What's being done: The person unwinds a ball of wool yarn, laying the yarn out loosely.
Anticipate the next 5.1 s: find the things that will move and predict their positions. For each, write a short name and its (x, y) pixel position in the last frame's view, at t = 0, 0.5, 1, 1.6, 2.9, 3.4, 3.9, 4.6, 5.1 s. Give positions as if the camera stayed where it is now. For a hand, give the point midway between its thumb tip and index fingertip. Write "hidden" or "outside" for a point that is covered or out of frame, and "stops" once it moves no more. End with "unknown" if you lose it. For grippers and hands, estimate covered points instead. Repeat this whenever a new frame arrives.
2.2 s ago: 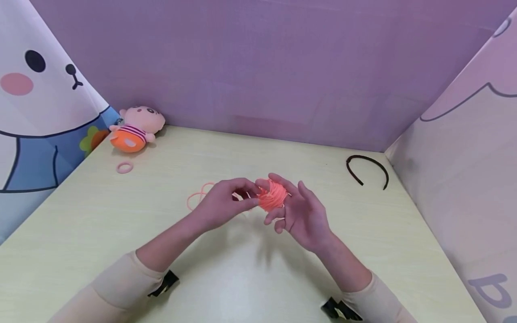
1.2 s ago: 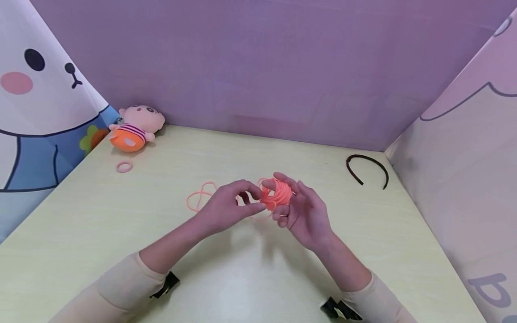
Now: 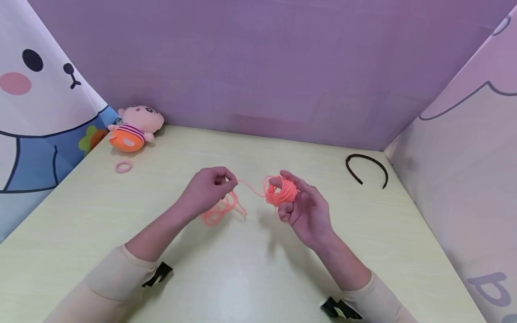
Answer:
coral pink ball of yarn: (281, 191) (280, 194) (283, 188) (283, 187) (273, 190) (276, 188) (275, 189) (272, 197) (281, 190)
left hand: (235, 185) (214, 161) (207, 152) (208, 157) (257, 205) (234, 182) (208, 158) (185, 138) (184, 141)
right hand: (289, 177) (286, 180) (289, 176) (290, 175) (289, 174) (292, 173) (292, 174) (276, 181) (288, 176)

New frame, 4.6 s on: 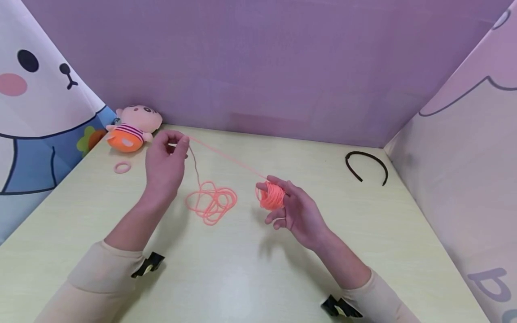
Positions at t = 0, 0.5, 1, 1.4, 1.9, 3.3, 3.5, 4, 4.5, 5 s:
coral pink ball of yarn: (271, 196) (281, 189) (273, 188) (268, 191) (275, 188) (275, 199) (278, 197) (279, 195) (272, 197) (274, 196)
left hand: (183, 138) (183, 140) (241, 186) (256, 200) (245, 188) (187, 141) (183, 139) (199, 156) (257, 203) (244, 195)
right hand: (276, 180) (287, 175) (285, 174) (283, 174) (286, 174) (275, 187) (278, 186) (280, 184) stops

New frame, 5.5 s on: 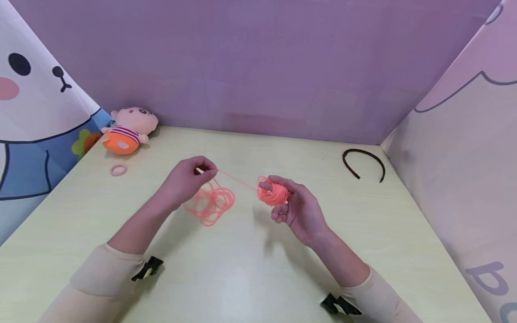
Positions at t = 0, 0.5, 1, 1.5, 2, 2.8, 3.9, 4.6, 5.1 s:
left hand: (214, 172) (193, 154) (233, 179) (240, 186) (233, 178) (215, 175) (250, 215) (221, 179) (205, 153)
right hand: (276, 181) (271, 184) (262, 193) (258, 198) (262, 192) (271, 185) (270, 180) stops

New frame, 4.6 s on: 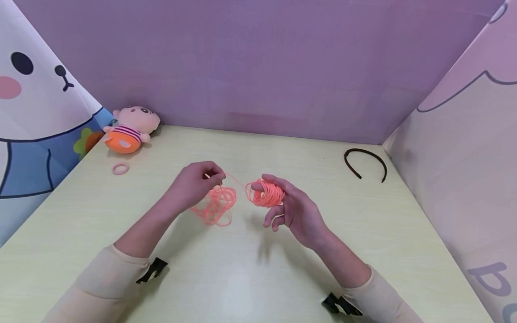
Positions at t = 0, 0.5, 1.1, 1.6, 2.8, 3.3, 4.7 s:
left hand: (222, 179) (207, 152) (183, 139) (244, 185) (213, 162) (194, 144) (247, 197)

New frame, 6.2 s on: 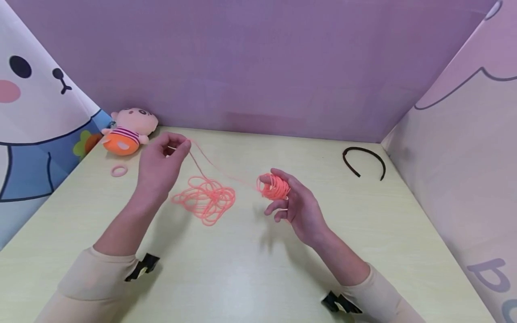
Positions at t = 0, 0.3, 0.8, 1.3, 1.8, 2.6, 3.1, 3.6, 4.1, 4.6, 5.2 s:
coral pink ball of yarn: (275, 187) (274, 187) (268, 192) (264, 195) (263, 195) (274, 188) (276, 186) (274, 187) stops
left hand: (187, 142) (187, 146) (237, 192) (242, 204) (241, 201) (212, 159) (196, 152) (227, 178) (254, 206) (240, 198) (218, 164)
right hand: (277, 175) (277, 175) (272, 178) (269, 181) (269, 182) (277, 175) stops

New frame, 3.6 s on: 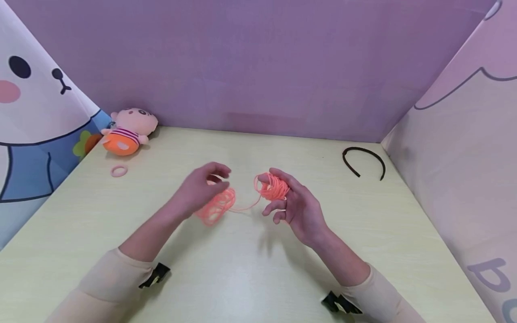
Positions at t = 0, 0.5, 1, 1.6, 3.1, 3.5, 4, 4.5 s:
left hand: (227, 178) (254, 206) (240, 198) (218, 164) (243, 198) (240, 209) (215, 180) (194, 150)

